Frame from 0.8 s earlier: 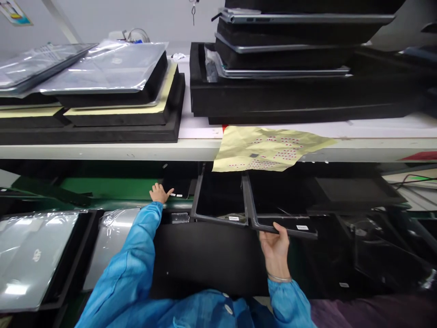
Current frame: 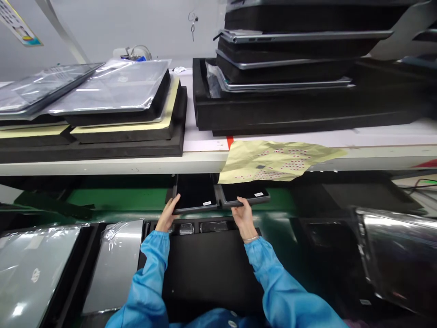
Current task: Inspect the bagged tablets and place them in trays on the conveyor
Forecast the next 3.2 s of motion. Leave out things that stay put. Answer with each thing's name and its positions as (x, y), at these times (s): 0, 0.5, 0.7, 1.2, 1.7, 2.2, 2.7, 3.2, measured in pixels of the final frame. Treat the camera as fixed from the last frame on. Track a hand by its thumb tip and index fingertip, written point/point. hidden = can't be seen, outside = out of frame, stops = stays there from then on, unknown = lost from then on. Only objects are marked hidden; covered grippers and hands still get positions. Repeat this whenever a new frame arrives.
black foam tray: (218, 191) (216, 191) (234, 196) stops
bagged blue tablet: (196, 191) (198, 189) (215, 195) stops
bagged blue tablet: (242, 190) (234, 192) (253, 195) stops
bagged tablet with colourful lock screen: (403, 260) (403, 260) (403, 260) (282, 278) (249, 275) (176, 268) (184, 269) (184, 269)
bagged tablet with dark screen: hidden hidden hidden hidden (294, 245) (253, 278) (241, 276) (237, 270)
flat black foam tray: (205, 272) (205, 272) (205, 272) (205, 272) (205, 272) (205, 272) (209, 283) (208, 272)
left hand: (177, 195)/(179, 197) (183, 193)/(178, 191) (183, 190)/(177, 188) (240, 256)/(238, 256) (216, 253)/(210, 239) (195, 229)/(193, 224) (157, 246)/(151, 240) (147, 258)/(138, 264)

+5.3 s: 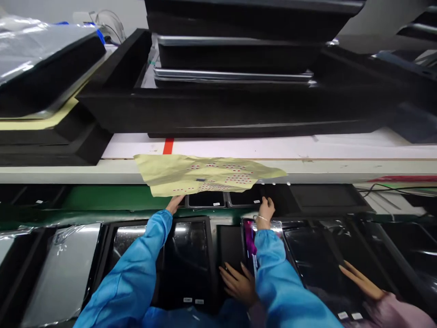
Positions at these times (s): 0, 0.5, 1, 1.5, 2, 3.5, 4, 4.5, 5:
black foam tray: (226, 196) (216, 197) (189, 201) (174, 215) (131, 310) outside stops
bagged blue tablet: (206, 199) (194, 198) (167, 201) (144, 211) (94, 307) hidden outside outside outside
bagged blue tablet: (246, 197) (236, 197) (210, 199) (204, 218) (179, 285) hidden hidden hidden hidden
right hand: (259, 196)/(259, 198) (252, 196)/(241, 199) (237, 195)/(233, 196) (249, 211)/(243, 213) unknown

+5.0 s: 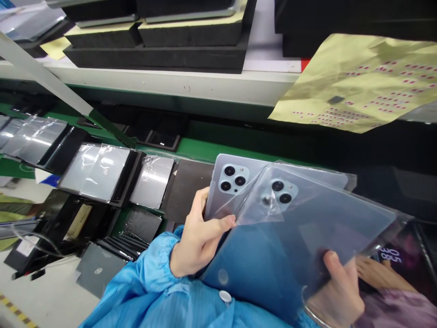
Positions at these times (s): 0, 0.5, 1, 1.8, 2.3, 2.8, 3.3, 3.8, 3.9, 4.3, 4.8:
bagged blue tablet: (229, 196) (234, 191) (232, 199) (221, 197) (220, 194) (219, 189) (210, 192) (249, 214) (251, 219) (250, 223) (253, 228)
bagged blue tablet: (297, 251) (301, 249) (303, 250) (282, 239) (293, 238) (283, 226) (280, 221) (248, 221) (250, 227) (251, 237) (252, 250)
left hand: (229, 222)/(242, 224) (234, 225)/(240, 227) (248, 246)/(218, 214) (234, 226)/(247, 240) (239, 231)/(243, 218) (245, 210)/(231, 169) (207, 181)/(211, 166) (214, 220)/(219, 204) (223, 221)/(219, 207) (228, 211)/(219, 213) unknown
right hand: (321, 245)/(326, 232) (324, 246)/(325, 233) (323, 244)/(326, 232) (313, 238)/(324, 226) (312, 245)/(341, 233) (309, 228)/(320, 213) (297, 231)/(312, 218) (268, 226)/(309, 220) (266, 227)/(322, 225) (280, 242)/(284, 224) (286, 239)/(289, 240)

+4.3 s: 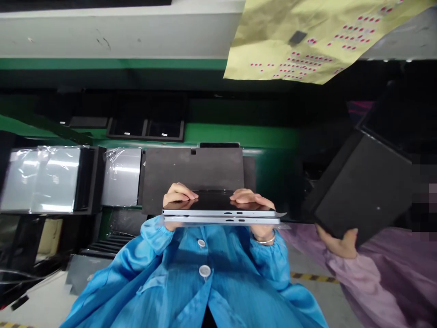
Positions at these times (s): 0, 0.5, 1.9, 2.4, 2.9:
bagged blue tablet: (220, 206) (222, 211) (192, 237) (188, 245) (189, 232)
bagged blue tablet: (221, 220) (222, 234) (190, 253) (186, 259) (189, 244)
right hand: (249, 217)/(251, 199) (252, 215)/(256, 215) (256, 275)/(257, 276) unknown

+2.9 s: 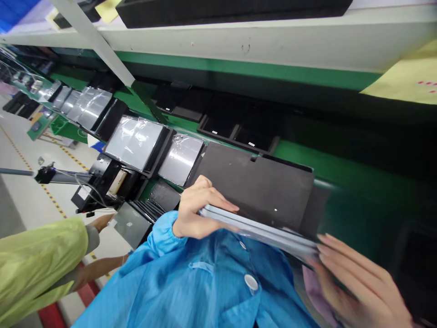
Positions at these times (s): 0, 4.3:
bagged blue tablet: (259, 227) (292, 207)
bagged blue tablet: (258, 238) (419, 262)
left hand: (248, 233)/(239, 211) (282, 197)/(265, 154)

